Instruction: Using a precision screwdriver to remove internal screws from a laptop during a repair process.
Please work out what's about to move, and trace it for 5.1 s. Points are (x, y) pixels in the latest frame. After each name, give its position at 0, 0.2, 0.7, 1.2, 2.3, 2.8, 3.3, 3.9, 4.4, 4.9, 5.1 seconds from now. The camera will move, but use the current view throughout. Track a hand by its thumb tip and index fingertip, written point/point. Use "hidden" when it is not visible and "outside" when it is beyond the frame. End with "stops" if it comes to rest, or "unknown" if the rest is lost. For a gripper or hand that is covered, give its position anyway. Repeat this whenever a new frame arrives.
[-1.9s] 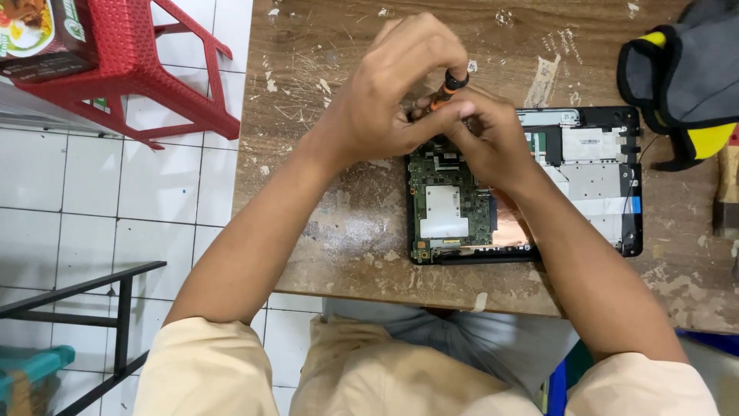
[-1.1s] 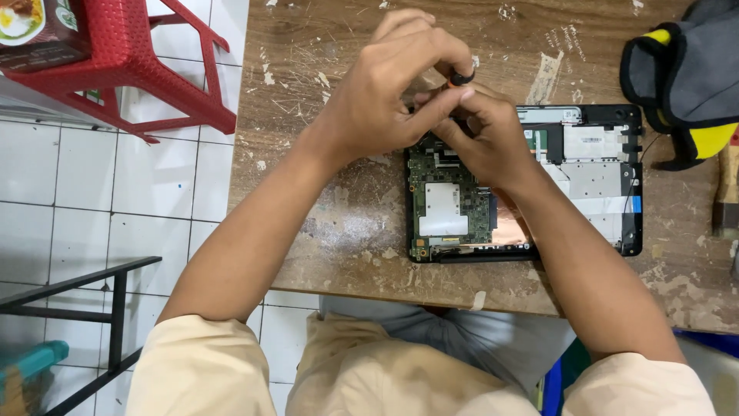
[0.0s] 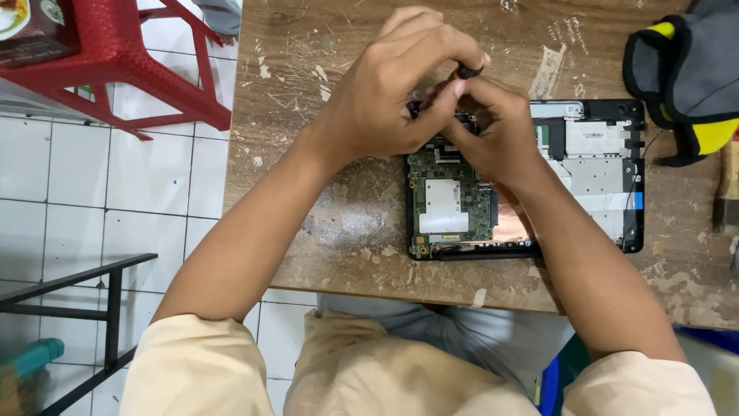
left hand: (470, 81)/(475, 72) (477, 83)/(473, 75) (476, 86)/(471, 75) (483, 91)/(472, 75) (475, 86)/(477, 75) (485, 92)/(470, 76) (479, 85)/(471, 74) (475, 84)/(479, 69) (480, 90)/(471, 78) (478, 84)/(465, 72) (465, 80)/(476, 69)
right hand: (433, 110)/(434, 97) (428, 121)/(431, 95) (427, 117)/(432, 99) (428, 121)/(438, 106) (432, 115)/(428, 83) (429, 111)/(434, 80) (438, 108)/(433, 104) (434, 110)/(426, 85) (428, 110)/(433, 85) (430, 108)/(443, 102) (435, 108)/(422, 86)

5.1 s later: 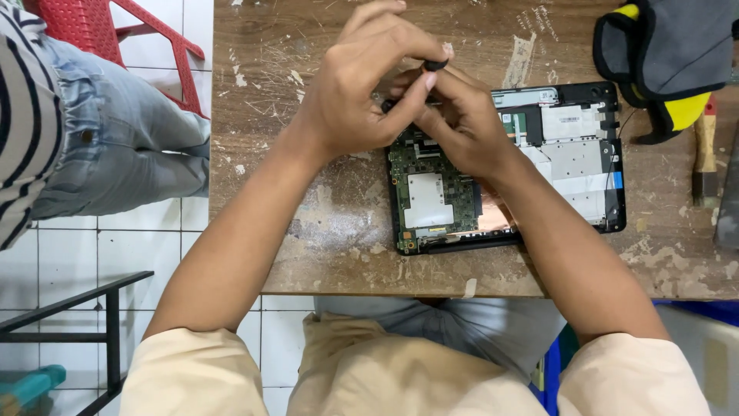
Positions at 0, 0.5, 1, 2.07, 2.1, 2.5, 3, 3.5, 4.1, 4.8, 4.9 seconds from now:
orange and black precision screwdriver: (425, 76) (421, 75) (429, 76) (417, 78) (419, 76) (423, 83) (441, 81) (428, 83) (519, 49) (507, 68) (499, 73)
right hand: (409, 104)/(395, 82) (412, 98)/(402, 82) (408, 101)/(403, 82) (415, 98)/(407, 94) (413, 98)/(407, 91) (416, 102)/(427, 105) (415, 101)/(410, 87) (413, 107)/(409, 98) (504, 55)/(513, 42) (478, 72)/(500, 66) (470, 78)/(492, 70)

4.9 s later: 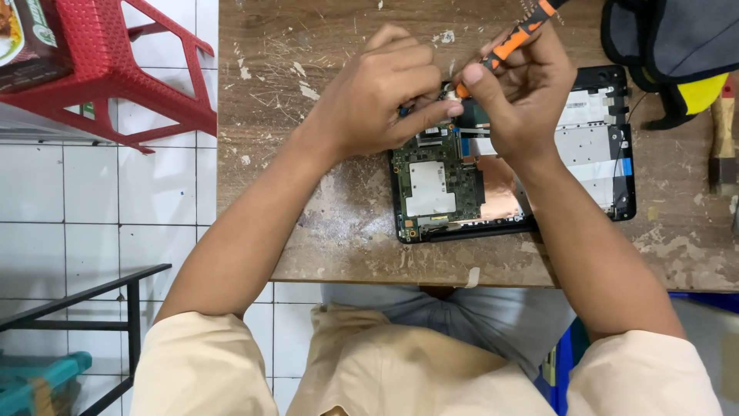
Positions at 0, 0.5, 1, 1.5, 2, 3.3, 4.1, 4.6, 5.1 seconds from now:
orange and black precision screwdriver: (494, 58) (443, 98) (443, 98) (455, 115) (451, 111) (434, 126) stops
left hand: (462, 111)/(421, 106) (447, 96)/(442, 64) (450, 94)/(452, 79) (467, 118)/(454, 119) (472, 113)/(444, 115) (450, 133)/(448, 114) (458, 132)/(445, 123) (474, 125)/(459, 108) (464, 125)/(456, 111)
right hand: (466, 64)/(488, 56) (415, 136)/(454, 121) (413, 133)/(432, 118) (441, 131)/(436, 133) (420, 122)/(439, 129) (425, 136)/(416, 133) (425, 137)/(426, 134) stops

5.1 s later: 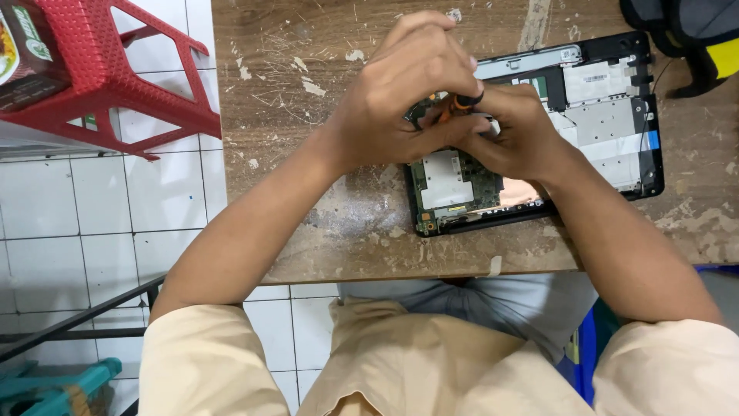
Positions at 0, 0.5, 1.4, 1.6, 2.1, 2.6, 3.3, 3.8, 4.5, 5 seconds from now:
orange and black precision screwdriver: (450, 112) (464, 107) (463, 109) (466, 110) (460, 112) (454, 119) (461, 108) stops

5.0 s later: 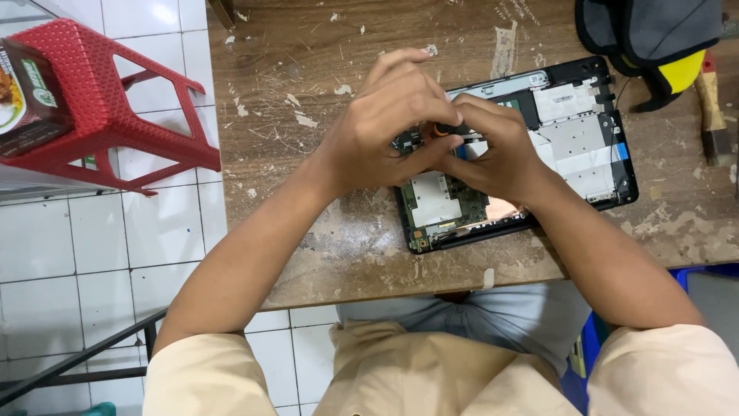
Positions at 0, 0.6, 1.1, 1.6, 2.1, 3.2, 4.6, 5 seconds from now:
right hand: (421, 150)/(431, 134) (428, 152)/(421, 130) (423, 161)/(420, 128) (419, 160)/(419, 131) (425, 152)/(425, 132) (418, 159)/(420, 133) (434, 148)/(415, 135) (436, 146)/(423, 133)

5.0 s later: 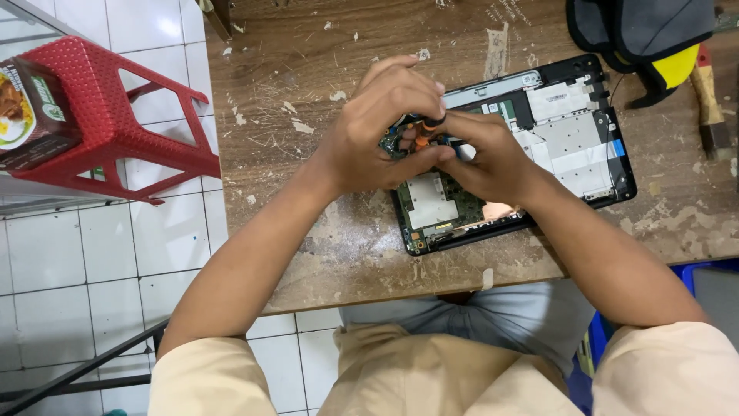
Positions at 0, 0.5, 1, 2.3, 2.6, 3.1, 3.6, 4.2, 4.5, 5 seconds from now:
orange and black precision screwdriver: (423, 138) (423, 135) (419, 128) (430, 128) (426, 132) (429, 135) (433, 129) (429, 130) (433, 126) (424, 128)
left hand: (450, 144)/(441, 121) (447, 145)/(442, 121) (443, 139)/(441, 120) (440, 132)/(448, 117) (453, 142)/(445, 118) (450, 146)/(452, 116) (441, 136)/(452, 119) (451, 138)/(448, 117) stops
right hand: (428, 149)/(415, 136) (428, 151)/(419, 130) (423, 154)/(413, 136) (424, 154)/(401, 136) (422, 150)/(416, 136) (423, 151)/(410, 138) (422, 158)/(403, 139) (414, 157)/(413, 132) (420, 158)/(414, 137) (411, 160)/(411, 136)

